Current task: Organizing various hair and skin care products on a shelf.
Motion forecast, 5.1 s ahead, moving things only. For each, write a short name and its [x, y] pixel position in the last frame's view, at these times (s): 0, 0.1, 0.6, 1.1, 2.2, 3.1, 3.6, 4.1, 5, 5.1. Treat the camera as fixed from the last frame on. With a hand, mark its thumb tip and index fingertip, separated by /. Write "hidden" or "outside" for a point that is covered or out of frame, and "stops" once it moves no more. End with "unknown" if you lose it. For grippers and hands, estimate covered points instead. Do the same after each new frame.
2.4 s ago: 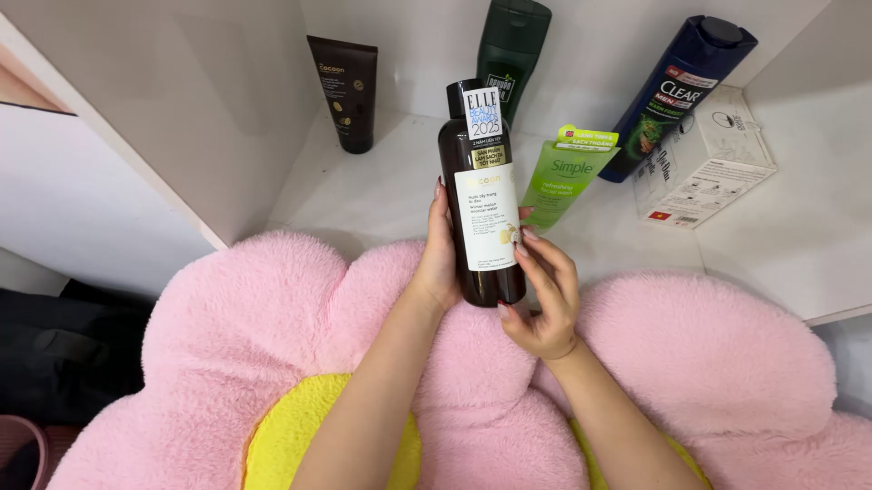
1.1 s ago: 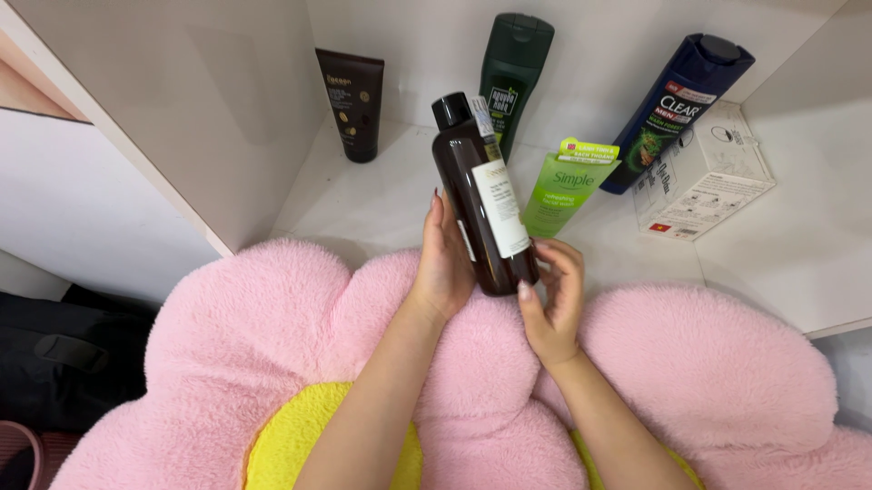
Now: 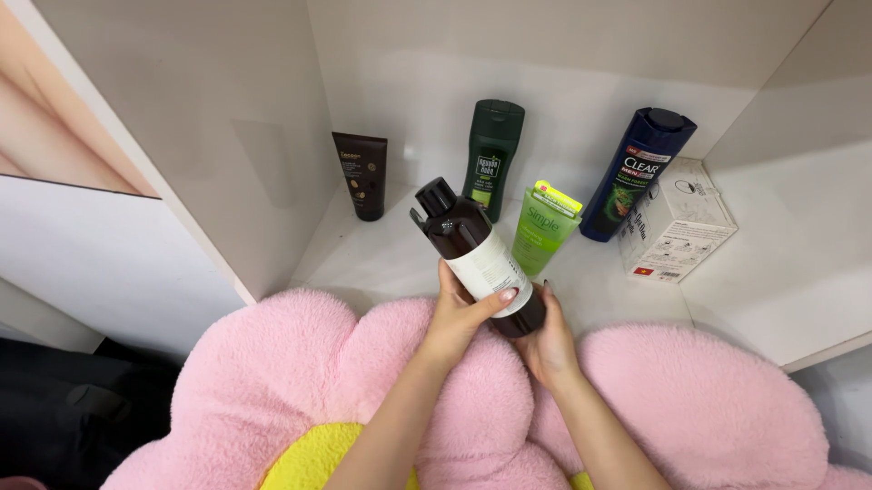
dark brown Cocoon bottle with white label: [478, 260] [476, 260] [480, 246] [446, 210] [416, 175] stops
green olive oil pump bottle: hidden hidden hidden hidden hidden outside hidden [571, 331] [494, 227] [498, 228]
left hand: [508, 293]/[470, 247] [510, 292]/[467, 245] [496, 277]/[450, 231] [447, 243]/[417, 192] outside outside unknown
right hand: [551, 287]/[517, 279] [538, 290]/[519, 273] [525, 285]/[496, 274] [434, 275]/[444, 237] [428, 93]/[410, 53] outside outside [500, 273]/[499, 217] [499, 284]/[505, 258] [500, 284]/[504, 260]

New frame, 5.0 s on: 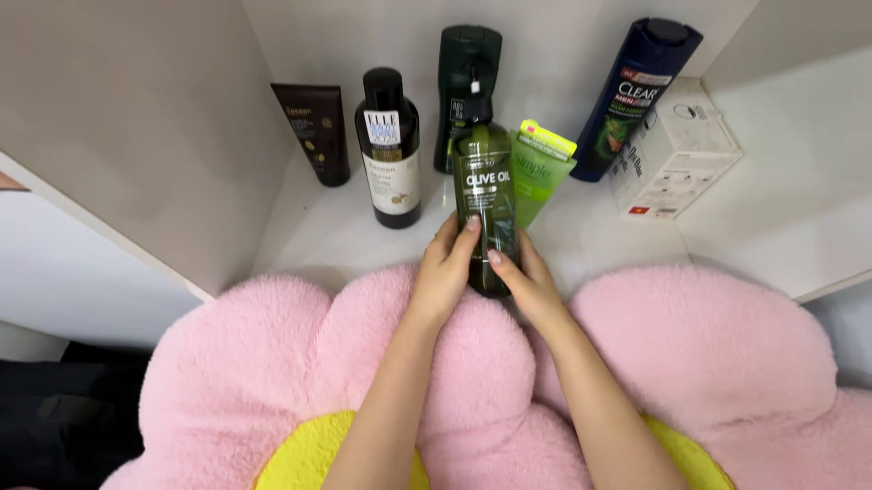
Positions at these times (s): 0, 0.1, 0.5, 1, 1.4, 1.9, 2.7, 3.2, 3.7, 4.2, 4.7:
green olive oil pump bottle: [484, 193] [488, 195] [486, 192] [486, 193] [488, 193] [489, 193] [463, 197] [467, 200] [471, 201] [478, 204] [451, 202]
left hand: [473, 220]/[480, 210] [469, 219]/[476, 207] [465, 213]/[477, 217] [467, 214]/[474, 216] [472, 219]/[474, 214] [472, 220]/[474, 216] [472, 226]/[459, 198] [475, 227]/[473, 203] [478, 233]/[476, 206] [476, 237]/[476, 204] [480, 229]/[432, 182]
right hand: [494, 252]/[497, 221] [495, 252]/[497, 224] [497, 248]/[498, 217] [495, 252]/[498, 216] [498, 254]/[498, 217] [498, 254]/[497, 219] [495, 284]/[508, 201] [470, 273]/[519, 225] [474, 273]/[519, 237] [478, 276]/[536, 238] [507, 251]/[502, 218]

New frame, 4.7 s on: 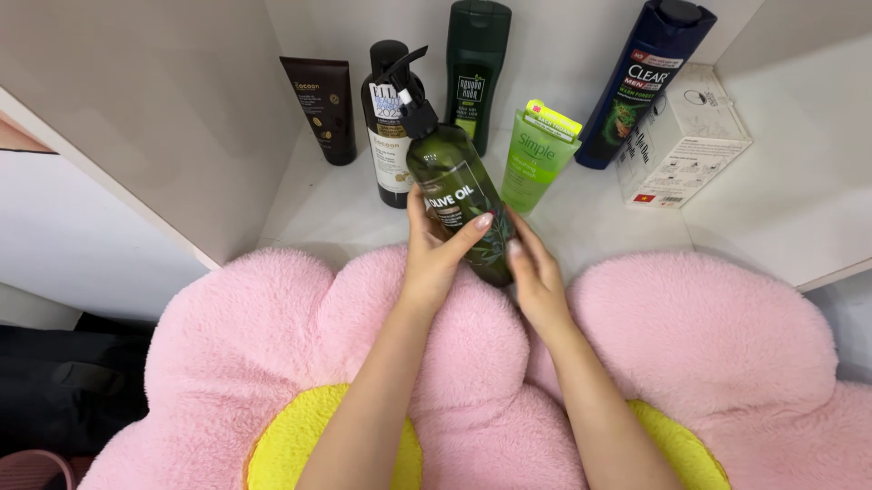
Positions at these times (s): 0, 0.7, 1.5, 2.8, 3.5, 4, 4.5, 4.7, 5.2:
green olive oil pump bottle: [456, 191] [478, 147] [692, 188] [715, 207] stops
purple pump bottle: hidden hidden hidden hidden hidden hidden [316, 153] [344, 178] [328, 146]
left hand: [484, 220]/[438, 171] [500, 200]/[450, 155] [695, 256]/[661, 185] unknown
right hand: [511, 244]/[508, 211] [468, 236]/[501, 186] [682, 203]/[765, 158] unknown

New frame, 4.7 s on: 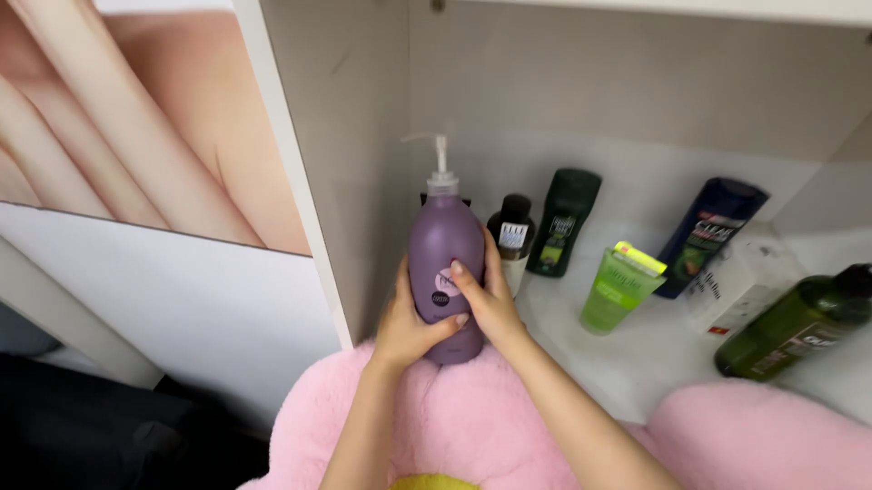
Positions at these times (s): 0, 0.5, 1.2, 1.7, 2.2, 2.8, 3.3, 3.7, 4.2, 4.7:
purple pump bottle: [447, 272] [429, 245] [432, 233] [436, 228] [435, 229] [440, 252] [432, 246] [433, 247] [469, 242] [469, 242]
left hand: [461, 321]/[407, 252] [443, 286]/[400, 238] [411, 258]/[404, 234] [416, 262]/[405, 234] [416, 264]/[405, 234] [442, 299]/[410, 239] [434, 292]/[404, 239] [437, 295]/[406, 251] [486, 236]/[489, 213] outside
right hand: [456, 264]/[478, 223] [445, 283]/[463, 237] [434, 311]/[457, 250] [440, 304]/[464, 251] [438, 306]/[463, 251] [436, 326]/[464, 249] [439, 312]/[466, 251] [447, 312]/[466, 259] [563, 259]/[558, 232] outside

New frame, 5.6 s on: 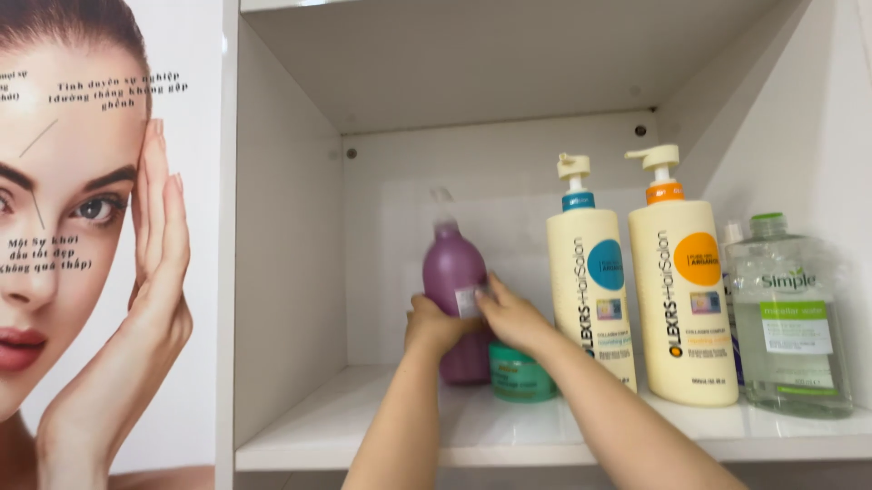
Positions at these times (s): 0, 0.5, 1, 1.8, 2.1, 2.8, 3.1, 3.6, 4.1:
pink conditioner pump bottle: [458, 302] [499, 316] outside outside outside outside outside outside outside
left hand: [489, 317]/[425, 298] [518, 443]/[393, 322] outside outside outside outside outside outside outside
right hand: [478, 294]/[486, 274] [540, 423]/[522, 347] outside outside outside outside outside outside outside

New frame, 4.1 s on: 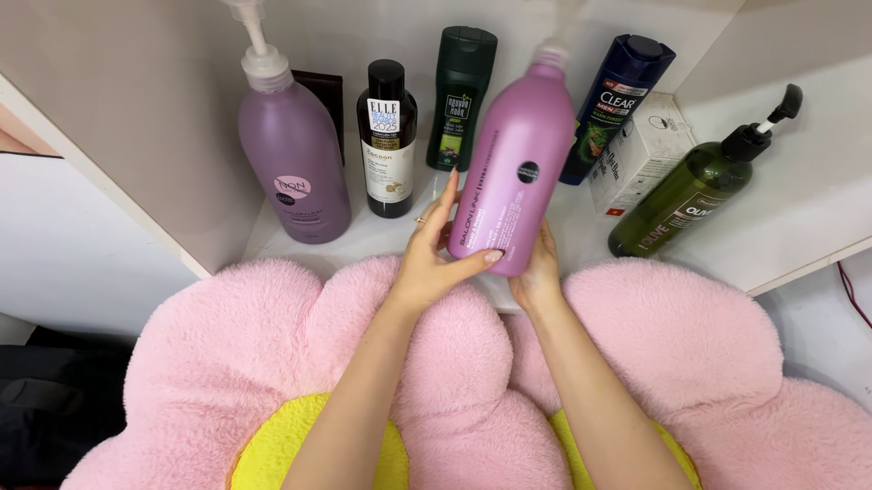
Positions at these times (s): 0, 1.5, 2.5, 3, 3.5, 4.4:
pink conditioner pump bottle: [515, 167] [500, 167] [520, 166] [711, 279] stops
left hand: [497, 258]/[451, 169] [503, 267]/[444, 180] [493, 232]/[470, 169] [732, 69]/outside unknown
right hand: [530, 216]/[521, 200] [489, 244]/[528, 187] [511, 226]/[571, 191] outside unknown

